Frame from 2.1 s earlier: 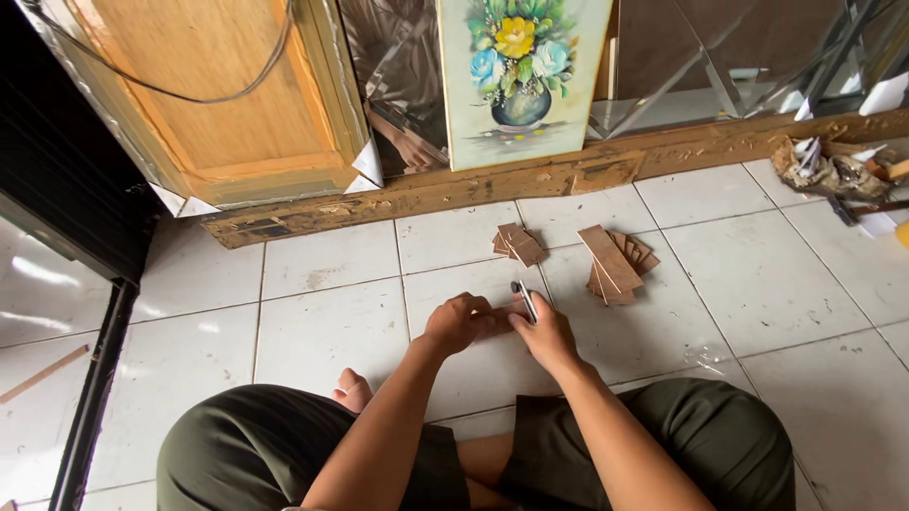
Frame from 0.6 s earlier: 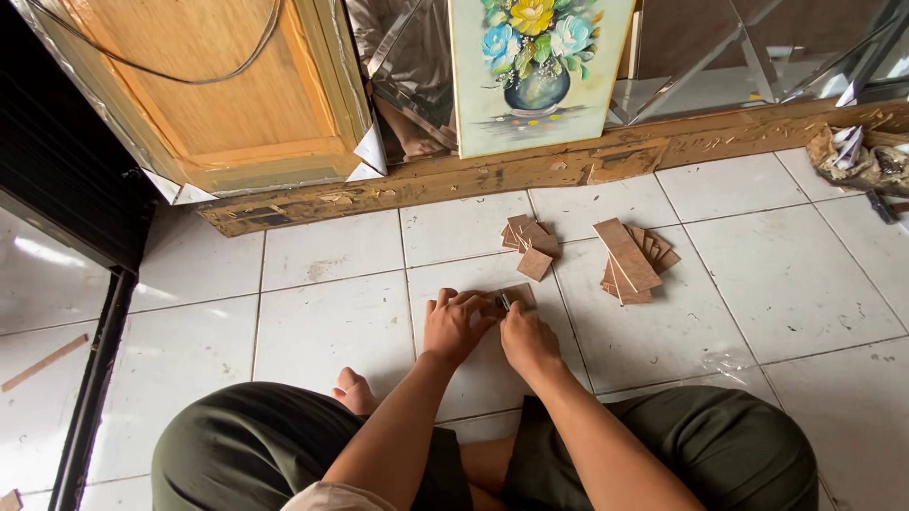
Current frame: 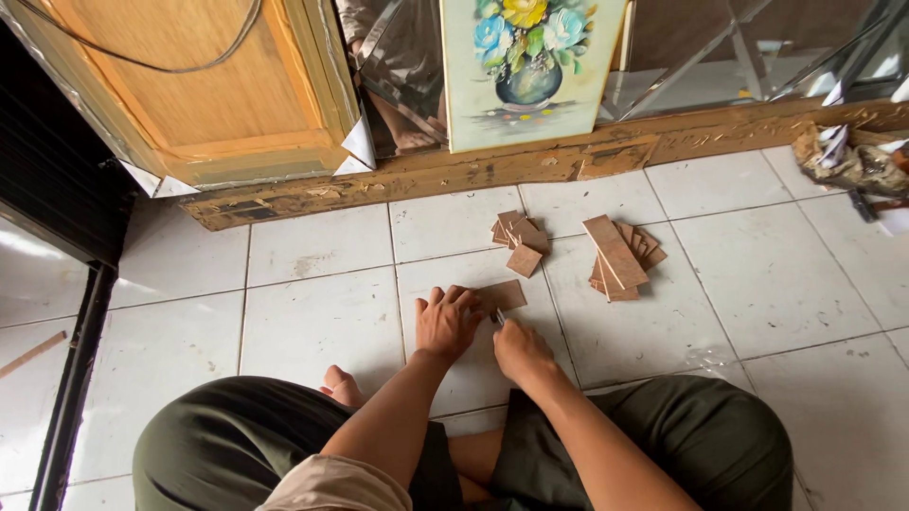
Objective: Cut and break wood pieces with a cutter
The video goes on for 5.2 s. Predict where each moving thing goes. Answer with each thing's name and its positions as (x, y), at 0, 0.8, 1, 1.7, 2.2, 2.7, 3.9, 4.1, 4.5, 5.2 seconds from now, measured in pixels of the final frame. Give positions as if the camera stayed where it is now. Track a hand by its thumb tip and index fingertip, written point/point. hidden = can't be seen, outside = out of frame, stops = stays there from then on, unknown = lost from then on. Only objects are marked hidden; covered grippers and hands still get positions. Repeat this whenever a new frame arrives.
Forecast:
metal cutter knife: (498, 317) (523, 285) (542, 285) (638, 255) (542, 279) (524, 241) (498, 292) (498, 290) (505, 307) (522, 297)
thin brown wood strip: (494, 298) (513, 303) (512, 292) (534, 236) hidden hidden hidden hidden hidden hidden
thin brown wood strip: (615, 253) (615, 253) (615, 253) (610, 244) (491, 265) (491, 246) (495, 291) (495, 287) (492, 292) (496, 318)
left hand: (481, 314)/(475, 305) (495, 304)/(496, 301) (476, 282)/(484, 285) (436, 253)/(456, 253) (409, 244)/(408, 240) (392, 259)/(394, 256) (481, 311)/(482, 300) (483, 308)/(480, 300) (483, 309)/(476, 301) (489, 323)/(490, 317)
right hand: (499, 331)/(507, 336) (516, 306)/(527, 305) (515, 299)/(526, 303) (613, 277)/(636, 259) (520, 288)/(538, 268) (514, 268)/(518, 253) (503, 305)/(515, 304) (504, 302)/(516, 302) (510, 321)/(516, 334) (510, 321)/(515, 311)

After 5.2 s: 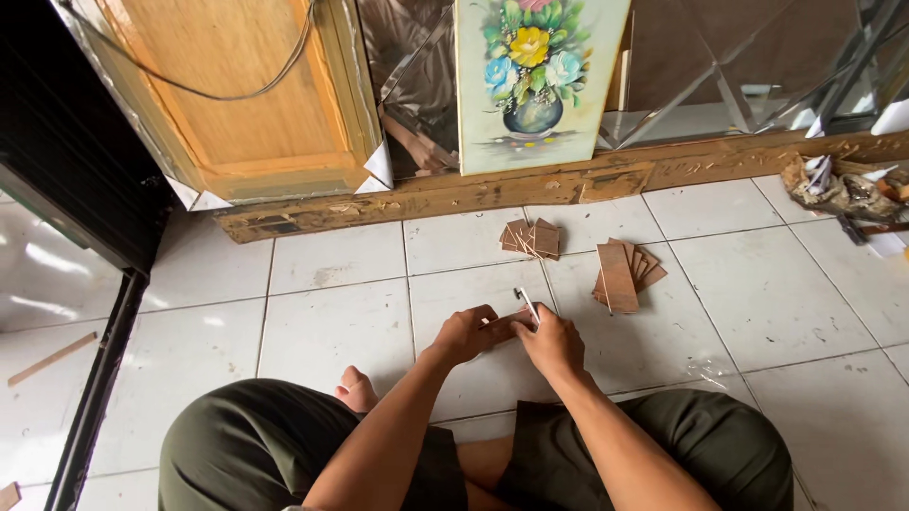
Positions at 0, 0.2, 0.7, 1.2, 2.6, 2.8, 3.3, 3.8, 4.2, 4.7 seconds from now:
metal cutter knife: (528, 305) (538, 293) (565, 291) (508, 311) (538, 322) (534, 308) (542, 308) (555, 280) (643, 283) (539, 300)
thin brown wood strip: (504, 325) (482, 317) (503, 315) (502, 310) (501, 326) (498, 329) (523, 320) (520, 288) (527, 255) (527, 255)
thin brown wood strip: (616, 277) (616, 277) (616, 277) (616, 277) (616, 277) (616, 277) (616, 277) (616, 277) (620, 278) (503, 305)
small square wood piece: hidden (519, 314) (552, 230) (552, 230) (552, 230) (552, 230) (552, 230) (552, 230) (552, 230) hidden
left hand: (498, 332)/(498, 326) (483, 321)/(488, 324) (514, 319)/(494, 279) (493, 333)/(489, 320) (488, 340)/(482, 321) (490, 351)/(484, 319) (497, 309)/(499, 305) (485, 287)/(479, 294) (483, 286)/(483, 288) (489, 307)/(469, 277)
right hand: (517, 327)/(522, 319) (517, 311)/(529, 311) (556, 293)/(550, 305) (512, 324)/(517, 335) (524, 339)/(530, 352) (520, 331)/(527, 314) (526, 324)/(537, 325) (526, 291)/(536, 297) (610, 304)/(639, 294) (525, 325)/(538, 294)

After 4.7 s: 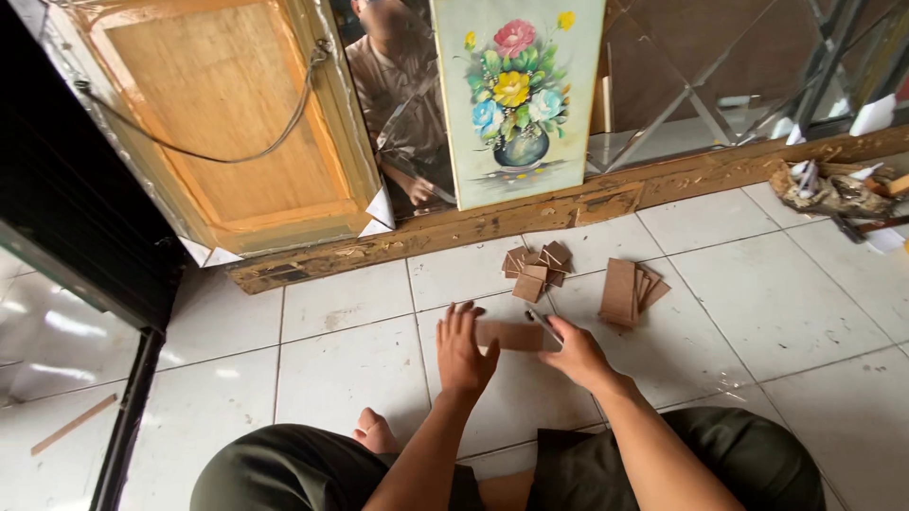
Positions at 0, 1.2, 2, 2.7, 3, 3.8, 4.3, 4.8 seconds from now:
metal cutter knife: (544, 326) (514, 334) (548, 345) (586, 285) (545, 315) (507, 346) (531, 354) (532, 323)
thin brown wood strip: (510, 335) (511, 333) (513, 358) (491, 358) (507, 348) (511, 342) (506, 348) (527, 346)
left hand: (496, 338)/(473, 311) (502, 353)/(496, 346) (500, 371)/(486, 333) (491, 347)/(486, 338) (496, 350)/(484, 322) (499, 359)/(491, 350) (497, 363)/(484, 351) (489, 341)/(493, 339)
right hand: (533, 353)/(543, 321) (518, 348)/(526, 349) (537, 361)/(541, 364) (569, 292)/(564, 301) (545, 323)/(539, 334) (516, 358)/(521, 360) (528, 376)/(534, 379) (526, 344)/(539, 351)

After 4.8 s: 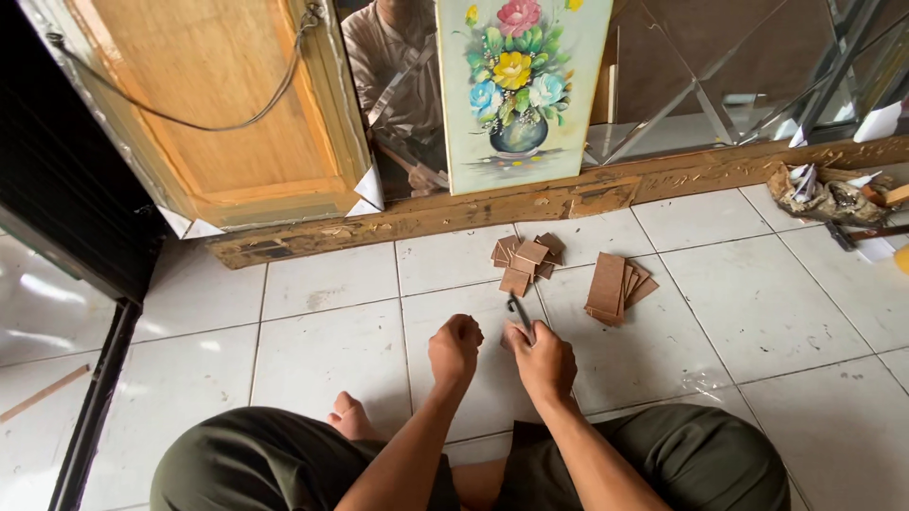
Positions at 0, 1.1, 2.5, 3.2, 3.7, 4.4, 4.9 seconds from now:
metal cutter knife: (520, 314) (636, 287) (501, 318) (492, 321) (507, 357) (537, 298) (544, 311)
thin brown wood strip: (514, 336) (536, 276) (536, 276) (536, 276) (536, 276) hidden hidden
thin brown wood strip: (606, 282) (610, 282) (485, 322) (486, 318) (484, 325) (459, 335) (474, 328)
small square wood piece: hidden hidden hidden hidden hidden (518, 310) (523, 280)
left hand: (475, 329)/(480, 328) (467, 331)/(460, 322) (476, 344)/(469, 329) (479, 340)/(473, 329) (476, 337)/(465, 326) (466, 322)/(465, 321) (453, 351)/(453, 321)
right hand: (513, 335)/(526, 342) (596, 312)/(623, 298) (502, 331)/(506, 338) (497, 334)/(504, 338) (513, 373)/(515, 385) (518, 311)/(523, 324) (543, 322)/(541, 328)

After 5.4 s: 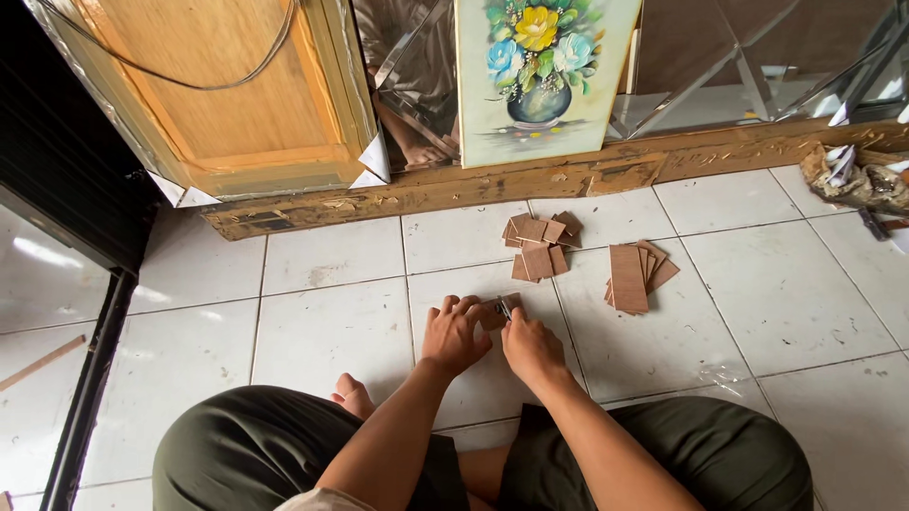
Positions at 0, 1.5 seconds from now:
metal cutter knife: (504, 309) (532, 314)
left hand: (482, 336)/(483, 320) (504, 328)/(503, 321)

